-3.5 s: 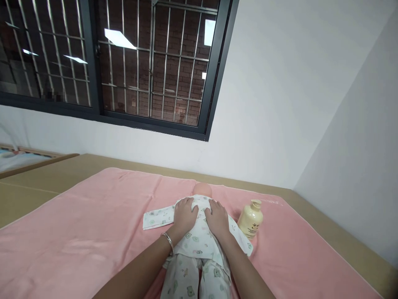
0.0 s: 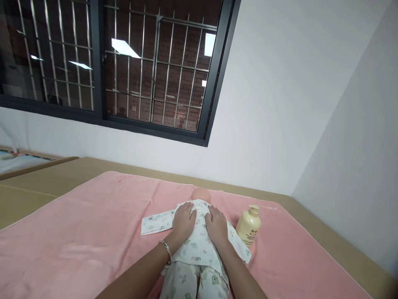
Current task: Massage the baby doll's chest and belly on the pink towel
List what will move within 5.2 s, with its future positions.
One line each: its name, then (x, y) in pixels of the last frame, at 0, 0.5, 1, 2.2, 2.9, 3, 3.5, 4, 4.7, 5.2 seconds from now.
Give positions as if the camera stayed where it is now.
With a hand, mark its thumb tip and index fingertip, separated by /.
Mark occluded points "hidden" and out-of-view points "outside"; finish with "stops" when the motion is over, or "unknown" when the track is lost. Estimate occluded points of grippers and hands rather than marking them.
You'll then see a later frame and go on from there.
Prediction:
left hand: (194, 209)/(195, 204) (194, 210)/(194, 204) (193, 210)/(191, 206) (194, 210)/(195, 205) (193, 210)/(197, 209) (193, 210)/(197, 209) (193, 210)/(196, 207) (193, 210)/(195, 206) (187, 206)/(184, 194) (187, 206)/(185, 194)
right hand: (209, 213)/(207, 205) (209, 213)/(207, 206) (210, 214)/(208, 212) (209, 215)/(204, 206) (210, 215)/(204, 207) (210, 215)/(204, 208) (210, 215)/(204, 208) (211, 214)/(206, 209) (200, 214)/(199, 201) (200, 214)/(200, 202)

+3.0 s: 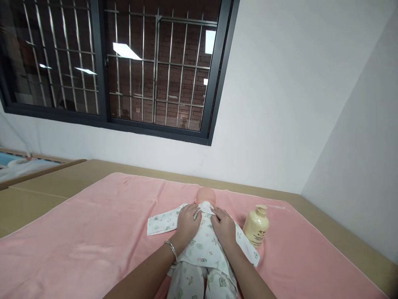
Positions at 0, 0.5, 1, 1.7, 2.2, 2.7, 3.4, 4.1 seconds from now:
left hand: (198, 211)/(202, 209) (198, 211)/(201, 207) (198, 211)/(200, 206) (192, 206)/(188, 194) (192, 206)/(189, 194) (192, 206)/(190, 195) (210, 193)/(215, 193) (237, 204)/(252, 210)
right hand: (216, 215)/(209, 208) (216, 215)/(210, 208) (216, 214)/(211, 209) (205, 215)/(204, 201) (205, 215)/(205, 202) (205, 217)/(203, 204) (233, 202)/(231, 188) (257, 206)/(253, 208)

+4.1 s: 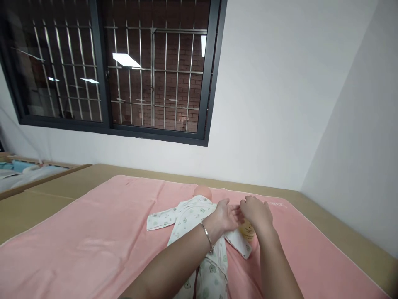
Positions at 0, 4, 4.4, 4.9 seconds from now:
right hand: (246, 200)/(244, 203) (194, 207)/(198, 192) (200, 211)/(204, 201) (198, 212)/(197, 201)

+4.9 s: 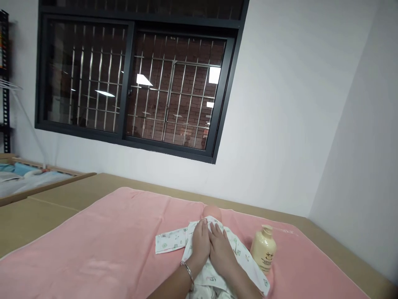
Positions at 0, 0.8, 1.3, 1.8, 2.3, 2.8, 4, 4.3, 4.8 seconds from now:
left hand: (206, 219)/(211, 224) (206, 227)/(204, 218) (209, 228)/(209, 221) (209, 229)/(209, 221) (210, 229)/(211, 222) (210, 230)/(211, 222) (208, 228)/(206, 221) (209, 228)/(206, 221) (209, 228)/(208, 223)
right hand: (210, 236)/(208, 224) (218, 231)/(217, 229) (217, 230)/(214, 224) (214, 229)/(215, 222) (215, 231)/(215, 223) stops

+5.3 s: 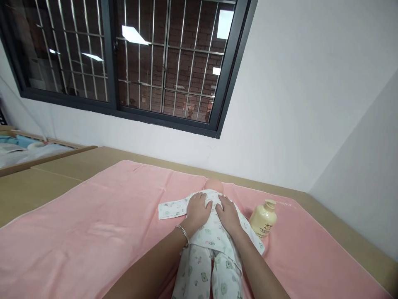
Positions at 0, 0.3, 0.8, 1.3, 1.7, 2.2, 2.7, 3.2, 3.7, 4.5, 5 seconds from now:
right hand: (219, 204)/(217, 196) (219, 205)/(215, 203) (220, 204)/(219, 199) (220, 204)/(220, 205) (220, 204)/(216, 195) (220, 203)/(218, 195) (220, 203)/(218, 197) (220, 203)/(219, 196) (222, 204)/(218, 201) (223, 203)/(219, 197) (223, 204)/(220, 204)

